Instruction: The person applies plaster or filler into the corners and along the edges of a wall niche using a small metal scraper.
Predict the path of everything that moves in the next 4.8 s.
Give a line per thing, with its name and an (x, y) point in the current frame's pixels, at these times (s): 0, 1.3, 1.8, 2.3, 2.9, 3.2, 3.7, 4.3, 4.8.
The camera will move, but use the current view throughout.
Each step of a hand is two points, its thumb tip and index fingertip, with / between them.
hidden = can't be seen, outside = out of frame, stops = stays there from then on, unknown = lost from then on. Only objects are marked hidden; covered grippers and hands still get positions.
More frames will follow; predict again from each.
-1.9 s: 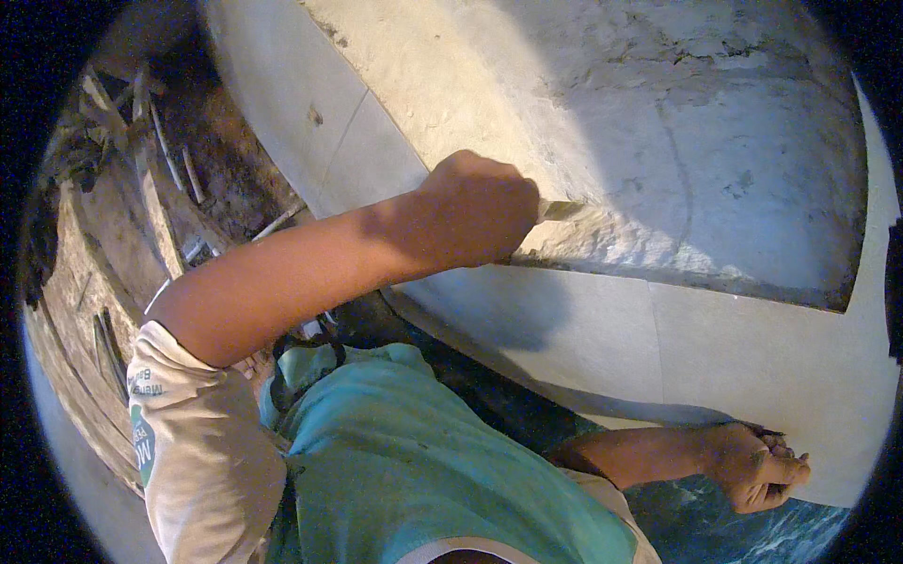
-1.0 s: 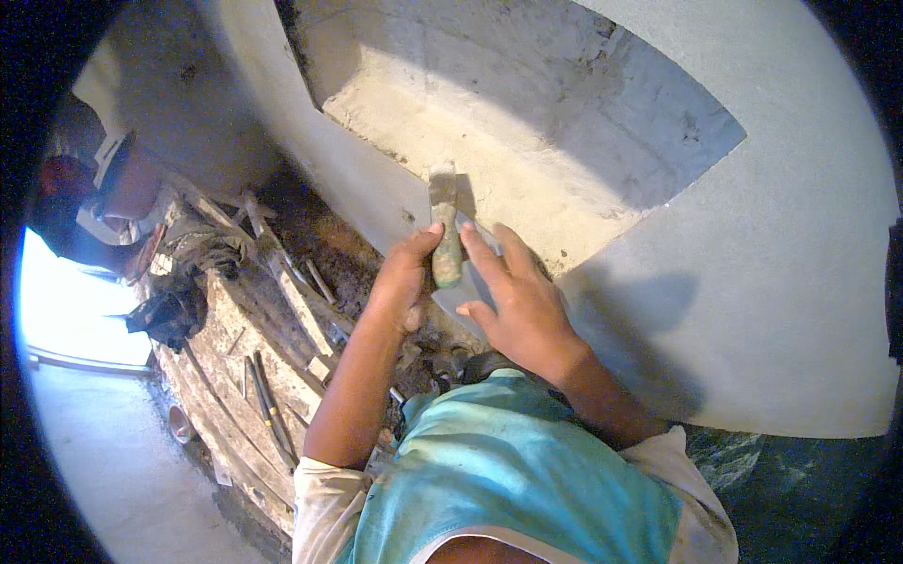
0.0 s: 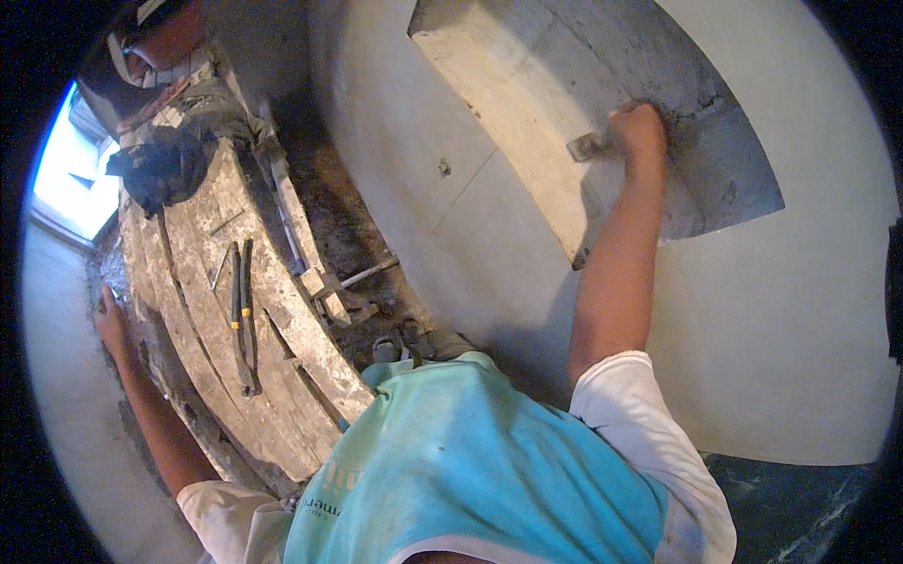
small metal scraper with green handle: (601, 141) (605, 123) (621, 151) (601, 146) (560, 90) (556, 79) (534, 63) (512, 49) (506, 44)
left hand: (107, 286)/(110, 299) (130, 283)/(141, 308) (131, 285)/(132, 303) (137, 299)/(124, 301) (135, 303)/(122, 298) (138, 295)/(129, 291) (135, 286)/(139, 299) (137, 301)/(128, 297) (135, 303)/(128, 303)
right hand: (618, 112)/(624, 116) (612, 98)/(621, 98) (637, 126)/(642, 124) (617, 113)/(623, 112) (569, 57)/(580, 57) (560, 43)/(572, 44) (541, 25)/(547, 25) (511, 14)/(519, 14) (505, 6)/(514, 3)

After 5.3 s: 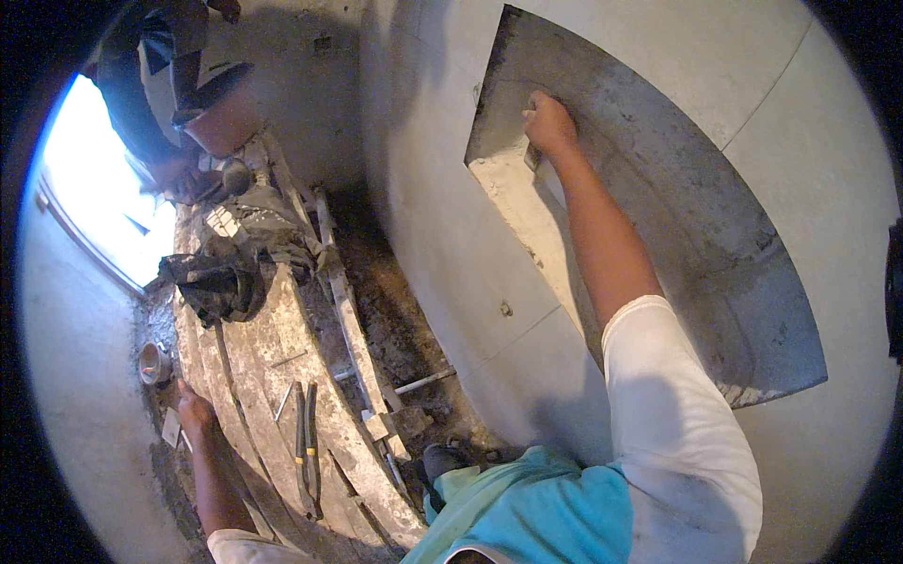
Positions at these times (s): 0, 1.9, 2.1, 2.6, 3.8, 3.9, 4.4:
small metal scraper with green handle: (535, 149) (529, 117) (519, 134) (515, 122) (511, 138) (524, 125) (516, 134)
left hand: (183, 382)/(191, 400) (185, 395)/(171, 385) (185, 397)/(171, 387) (183, 391)/(176, 397) (181, 382)/(190, 402) (180, 382)/(189, 401) (179, 386)/(184, 397)
right hand: (525, 110)/(533, 107) (522, 101)/(534, 100) (513, 121)/(525, 116) (509, 108)/(524, 105) (509, 122)/(523, 118) stops

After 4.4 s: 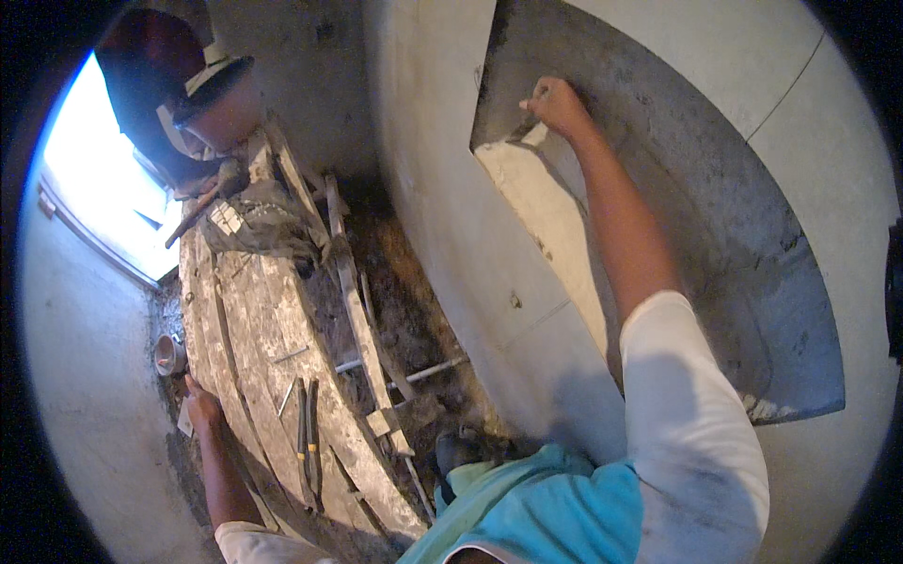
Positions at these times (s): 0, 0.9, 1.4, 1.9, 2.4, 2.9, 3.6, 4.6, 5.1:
small metal scraper with green handle: (531, 118) (532, 120) (538, 117) (543, 122) (528, 108) (506, 131) (547, 137) (619, 294) (590, 360)
left hand: (193, 375)/(198, 386) (195, 375)/(197, 387) (197, 380)/(191, 381) (197, 380)/(190, 378) (197, 379)/(189, 377) (192, 373)/(201, 388) (196, 371)/(201, 388) (187, 357)/(185, 364) (595, 368)/(596, 382)
right hand: (525, 102)/(542, 99) (525, 104)/(538, 100) (527, 104)/(543, 100) (534, 106)/(548, 101) (521, 104)/(536, 100) (508, 118)/(522, 111) (546, 126)/(560, 129) (619, 306)/(637, 295) (618, 405)/(629, 382)

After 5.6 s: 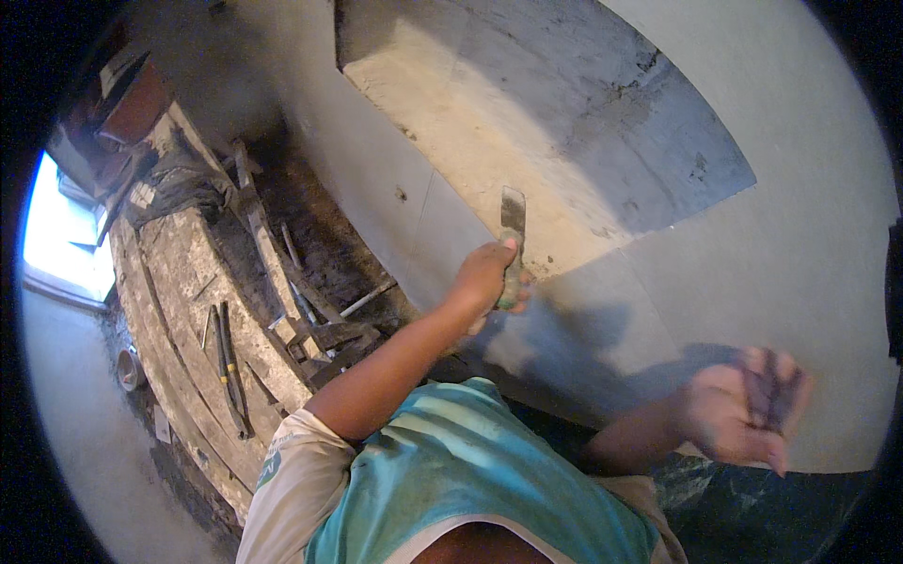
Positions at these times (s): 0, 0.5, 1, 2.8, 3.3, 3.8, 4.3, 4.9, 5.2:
small metal scraper with green handle: (511, 247) (509, 228) (570, 216) (619, 195) (574, 196) (650, 195) (633, 188) (540, 139) (448, 114)
left hand: (511, 247)/(514, 258) (491, 233)/(486, 221) (575, 200)/(561, 174) (599, 191)/(585, 157) (576, 183)/(555, 162) (614, 206)/(618, 175) (613, 206)/(612, 179) (554, 136)/(536, 115) (442, 108)/(413, 93)
right hand: (771, 464)/(791, 364) (813, 420)/(820, 377) (825, 393)/(824, 366) (828, 375)/(829, 370) (827, 376)/(828, 362) (826, 381)/(827, 372) (824, 392)/(828, 380) (798, 360)/(803, 348) (814, 366)/(815, 350)

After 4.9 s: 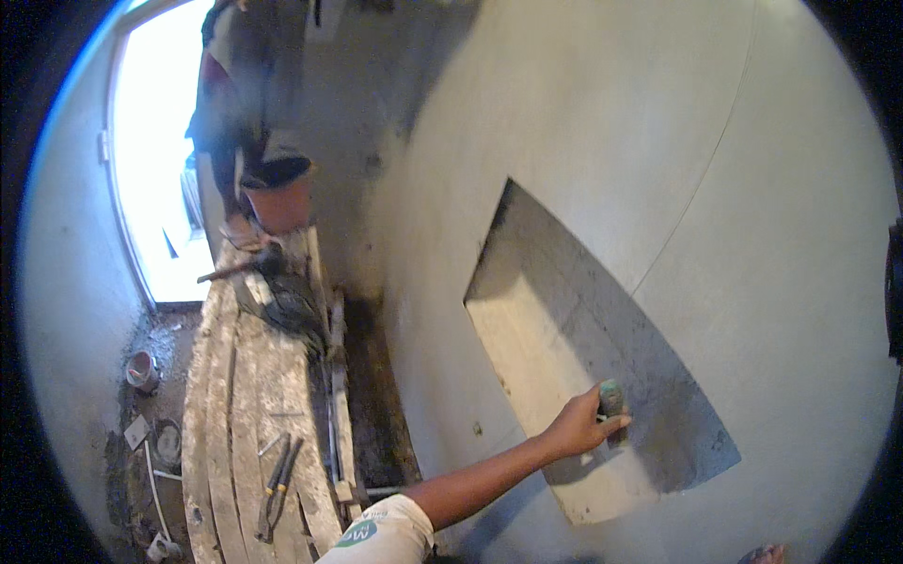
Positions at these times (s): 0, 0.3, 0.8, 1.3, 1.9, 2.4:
small metal scraper with green handle: (612, 413) (550, 380) (296, 382) (234, 479) (244, 494) (283, 498)
left hand: (625, 420)/(617, 401) (557, 387)/(540, 366) (253, 371)/(243, 378) (202, 498)/(190, 498) (219, 519)/(207, 516) (130, 479)/(134, 478)
right hand: (773, 555)/(780, 546) (783, 553)/(788, 543) (629, 466)/(640, 442) (340, 482)/(343, 458) (313, 531)/(330, 486) (316, 491)/(348, 487)

